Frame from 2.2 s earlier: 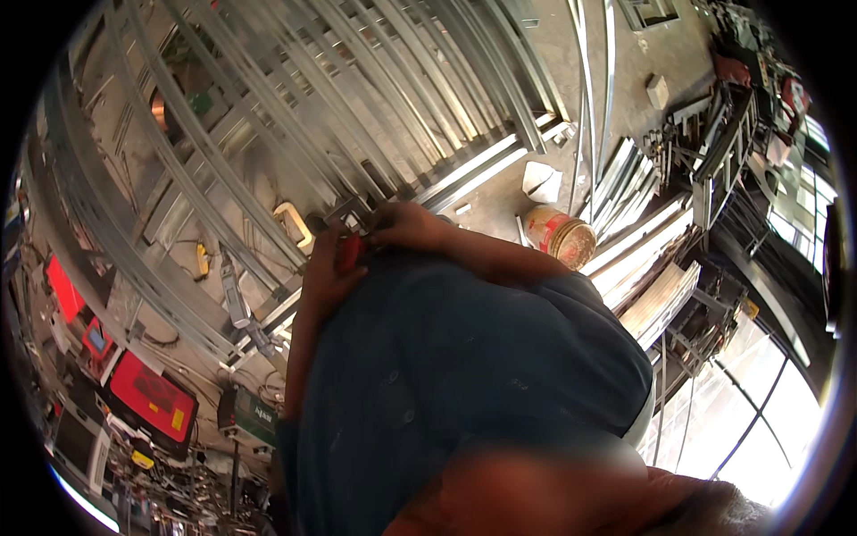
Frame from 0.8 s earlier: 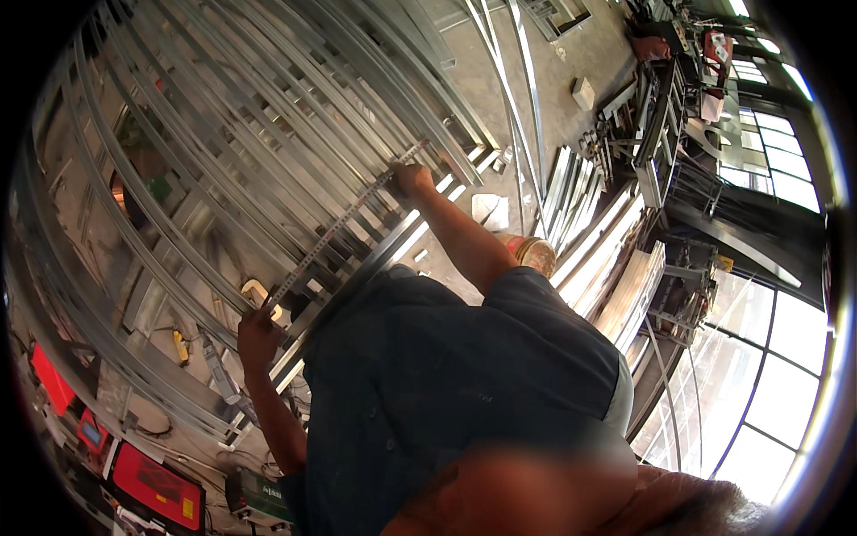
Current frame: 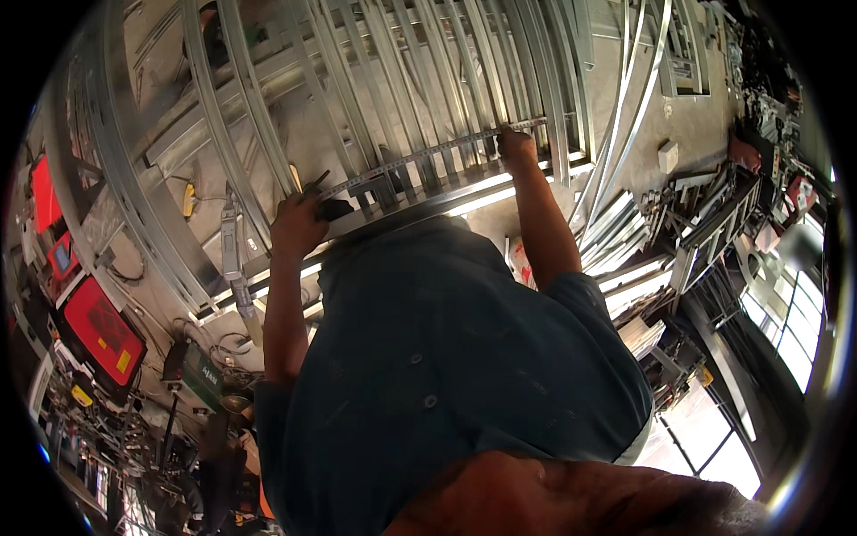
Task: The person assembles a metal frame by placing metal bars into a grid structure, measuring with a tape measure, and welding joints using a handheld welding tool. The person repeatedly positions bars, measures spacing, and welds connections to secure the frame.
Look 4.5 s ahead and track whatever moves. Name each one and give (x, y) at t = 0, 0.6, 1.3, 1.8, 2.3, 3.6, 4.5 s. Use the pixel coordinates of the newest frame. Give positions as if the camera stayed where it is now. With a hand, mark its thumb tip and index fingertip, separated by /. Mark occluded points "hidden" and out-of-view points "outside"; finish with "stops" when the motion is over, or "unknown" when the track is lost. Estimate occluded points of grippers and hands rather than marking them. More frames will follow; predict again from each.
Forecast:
red tape measure: (412, 157) (411, 157) (409, 154) (408, 152) (407, 152) (364, 178) hidden
left hand: (318, 223)/(318, 202) (322, 223)/(323, 197) (322, 217)/(320, 195) (321, 214)/(320, 193) (321, 214)/(319, 193) (350, 247)/(345, 210) outside
right hand: (498, 133)/(496, 138) (507, 127)/(501, 138) (505, 121)/(502, 132) (505, 121)/(502, 132) (506, 120)/(502, 132) (351, 198)/(355, 203) (385, 209)/(385, 188)

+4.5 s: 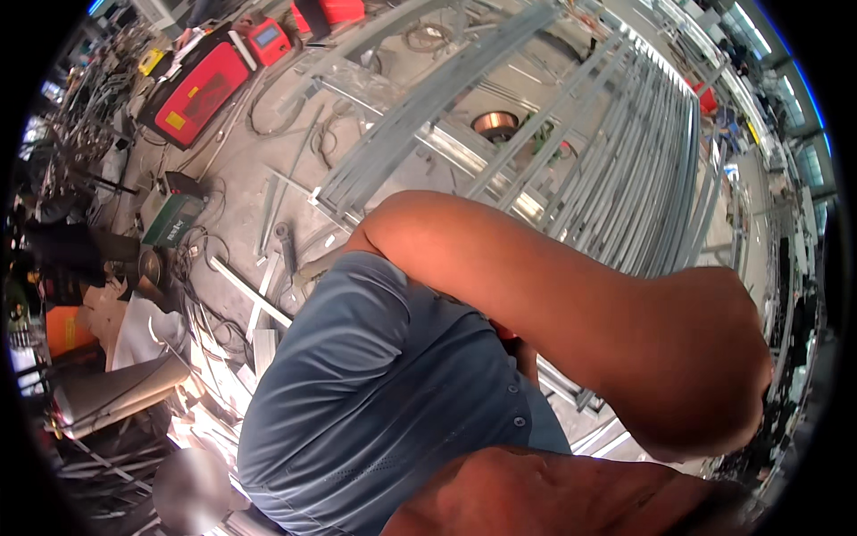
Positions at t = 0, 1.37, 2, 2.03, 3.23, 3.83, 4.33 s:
red tape measure: hidden (521, 307) (505, 325) (506, 327) (502, 327) stops
left hand: (680, 418)/(679, 393) (493, 312)/(503, 306) (438, 284)/(437, 277) (440, 285)/(440, 279) (442, 290)/(449, 285) (446, 292)/(455, 288) (447, 295)/(455, 290)
right hand: (517, 311)/(522, 305) (508, 307)/(500, 305) (536, 355)/(536, 359) (537, 354)/(539, 357) (533, 354)/(534, 352) (536, 358)/(536, 357) (541, 355)/(542, 355)

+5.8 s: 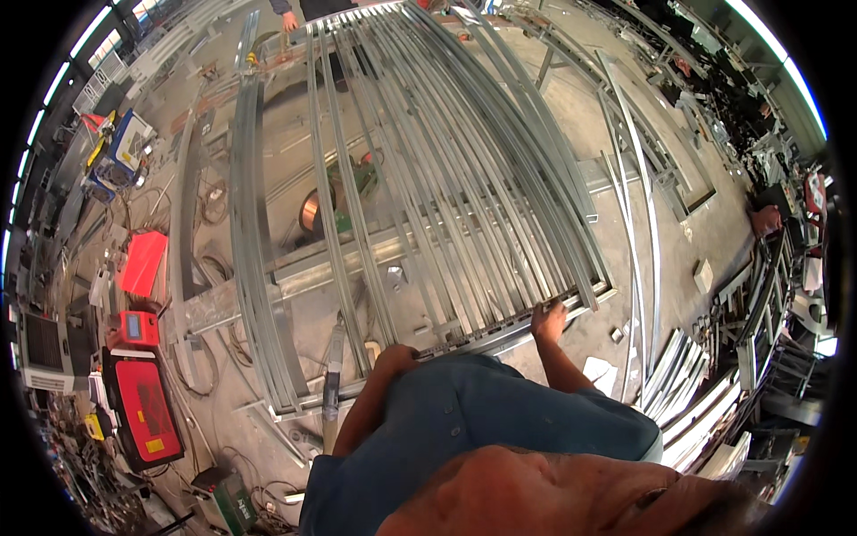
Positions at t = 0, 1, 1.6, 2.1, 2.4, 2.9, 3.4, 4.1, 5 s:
right hand: (538, 305)/(552, 303) (548, 308)/(563, 329) stops

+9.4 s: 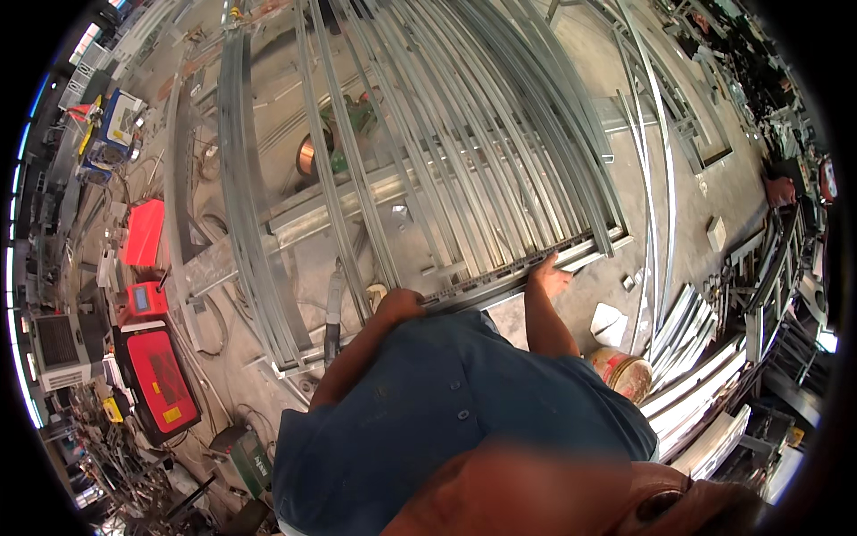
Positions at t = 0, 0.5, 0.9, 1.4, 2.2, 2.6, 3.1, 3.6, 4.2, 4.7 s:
red tape measure: (487, 279) (489, 279) (485, 278) (486, 279) (484, 277) (485, 277) (482, 280) (483, 280) (480, 273) (467, 276)
left hand: (422, 313)/(421, 302) (422, 315)/(421, 305) (421, 313)/(422, 300) (421, 313)/(421, 300) (421, 310)/(421, 299) (422, 311)/(421, 300) (422, 311)/(420, 300) (424, 311)/(419, 302) (411, 304)/(414, 292) (390, 319)/(392, 306)
right hand: (553, 252)/(569, 276) (554, 250)/(569, 276) (555, 251)/(570, 277) (555, 251)/(566, 276) (553, 250)/(568, 272) (552, 250)/(570, 273) (553, 251)/(569, 273) (551, 252)/(567, 274) (552, 250)/(570, 269) (539, 229)/(538, 237)

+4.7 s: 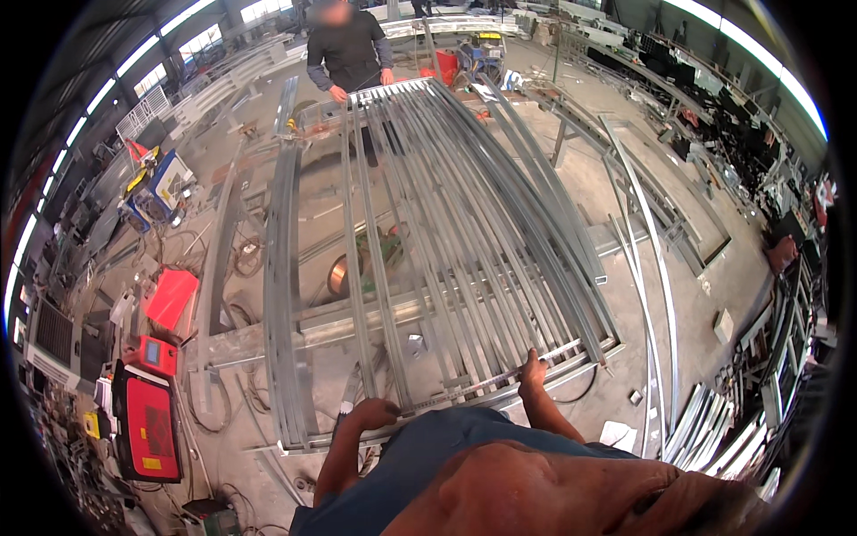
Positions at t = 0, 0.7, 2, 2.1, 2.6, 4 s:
red tape measure: (469, 389) (455, 374) (487, 342) (499, 337) (478, 285) (377, 86)
left hand: (396, 419)/(400, 410) (409, 423)/(413, 413) (450, 397)/(431, 372) (447, 405)/(428, 383) (431, 419)/(420, 409) (403, 426)/(406, 432)
right hand: (536, 347)/(536, 356) (488, 337)/(480, 341) (480, 343)/(473, 344) (497, 331)/(489, 337) (488, 270)/(470, 284) (378, 120)/(378, 129)

